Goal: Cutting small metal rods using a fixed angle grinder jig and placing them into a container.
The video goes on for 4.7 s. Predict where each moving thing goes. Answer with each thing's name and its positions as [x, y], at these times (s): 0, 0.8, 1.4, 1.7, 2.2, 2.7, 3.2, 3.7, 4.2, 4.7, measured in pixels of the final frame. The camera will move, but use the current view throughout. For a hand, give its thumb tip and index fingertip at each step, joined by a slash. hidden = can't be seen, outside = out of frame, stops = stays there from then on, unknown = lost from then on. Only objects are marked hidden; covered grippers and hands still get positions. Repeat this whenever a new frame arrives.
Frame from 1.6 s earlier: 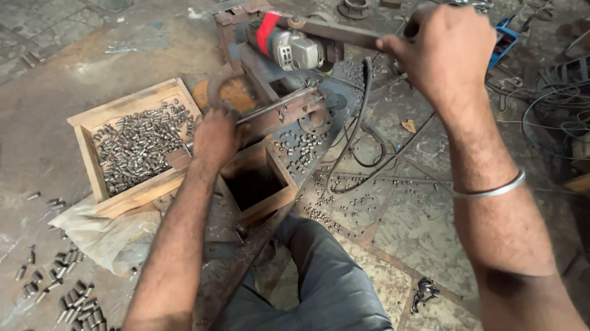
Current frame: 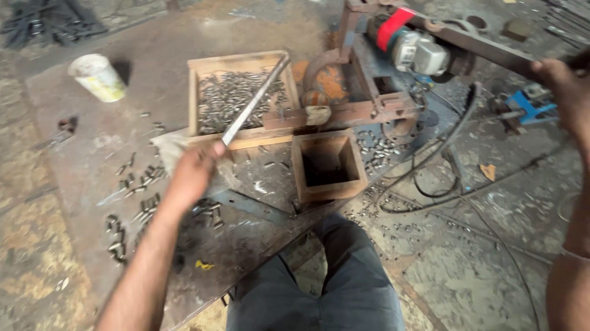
long steel holder rod: [243, 116] [399, 136] [402, 161] [385, 152] [404, 143] [292, 153] [294, 139] [293, 142] [299, 136] [299, 136]
angle grinder with red tape and lever handle: [418, 52] [447, 50] [450, 44] [451, 48] [447, 46] [424, 52] [425, 59] [421, 56] [427, 56] [427, 53]
left hand: [221, 151]/[222, 159] [403, 144]/[401, 152] [380, 198]/[382, 189] [386, 166]/[386, 156] [405, 156]/[400, 155] [291, 183]/[289, 170] [298, 162]/[292, 154] [293, 163]/[287, 151] [344, 157]/[342, 155] [339, 166]/[339, 167]
right hand: [543, 70]/[541, 86] [551, 72]/outside [555, 76]/outside [560, 73]/outside [552, 74]/outside [544, 92]/[576, 87] [555, 87]/[561, 91] [548, 89]/[562, 91] [552, 91]/[574, 91] [545, 90]/[571, 91]

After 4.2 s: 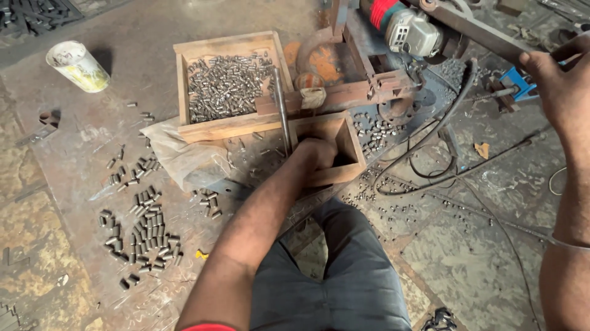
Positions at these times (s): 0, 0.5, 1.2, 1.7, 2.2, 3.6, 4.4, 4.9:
long steel holder rod: [284, 124] [284, 124] [275, 86] [282, 132] [285, 129] [286, 115] [345, 79] [348, 80]
angle grinder with red tape and lever handle: [411, 34] [410, 31] [411, 35] [411, 31] [414, 34] [418, 28] [422, 26] [418, 30]
left hand: [329, 143]/[328, 141] [325, 152]/[325, 153] [300, 100]/[310, 99] [268, 72]/[271, 70] [274, 59]/[275, 50] [272, 133]/[269, 127] [337, 83]/[328, 77] [345, 83]/[340, 76]
right hand: [534, 68]/[556, 67] [528, 67]/[554, 67] [528, 68]/[554, 68] [529, 66]/[554, 74] [536, 66]/[552, 71] [535, 47]/[583, 48] [539, 55]/[578, 60] [516, 74]/[558, 78]

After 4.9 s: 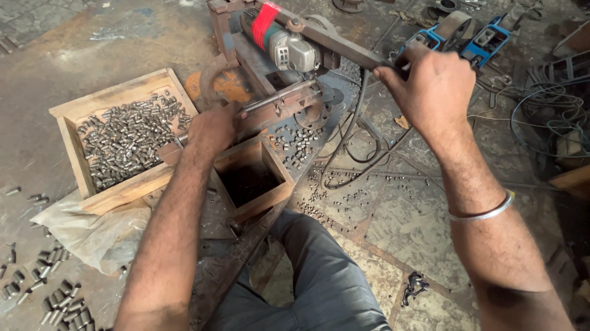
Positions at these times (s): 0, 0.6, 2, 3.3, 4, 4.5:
long steel holder rod: [249, 109] [254, 108] [249, 112] [237, 115] [243, 113] [242, 113]
angle grinder with red tape and lever handle: [291, 52] [290, 61] [280, 68] stops
left hand: [244, 114]/[239, 108] [251, 113]/[241, 113] [252, 116]/[243, 113] [245, 116]/[234, 117] stops
right hand: [374, 74]/[404, 70] [365, 105]/[388, 97] [241, 174]/[251, 140] stops

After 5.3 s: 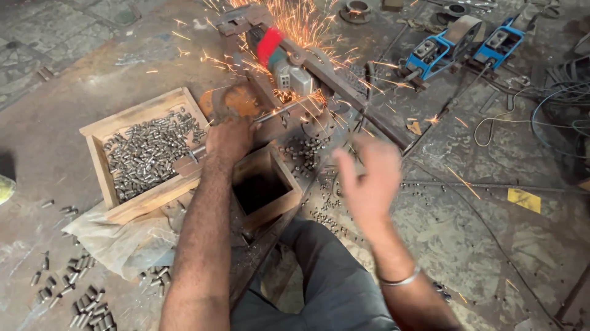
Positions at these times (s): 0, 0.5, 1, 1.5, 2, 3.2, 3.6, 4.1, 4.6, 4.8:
long steel holder rod: [256, 121] [253, 123] [252, 124] [257, 121] [256, 121] [258, 120] [257, 120] [220, 139] [126, 167] [109, 167]
angle grinder with red tape and lever handle: [292, 77] [287, 78] [287, 78] [292, 78] [293, 78] [296, 76] [302, 61] [297, 64] [307, 63] [311, 60]
left hand: [259, 127]/[248, 126] [257, 127]/[247, 127] [258, 125]/[247, 127] [259, 126]/[245, 129] [259, 124]/[248, 125] [261, 124]/[250, 121] [255, 127]/[243, 121] [202, 157]/[189, 148] [106, 174]/[108, 178] [111, 176]/[97, 178]
right hand: [335, 153]/[353, 140] [363, 125]/[378, 109] [363, 125]/[379, 110] [366, 124]/[380, 110] [366, 125]/[380, 111] [370, 120]/[387, 108] [388, 68]/[415, 59] [390, 48]/[420, 39] [400, 37]/[397, 54] [411, 44]/[410, 55]

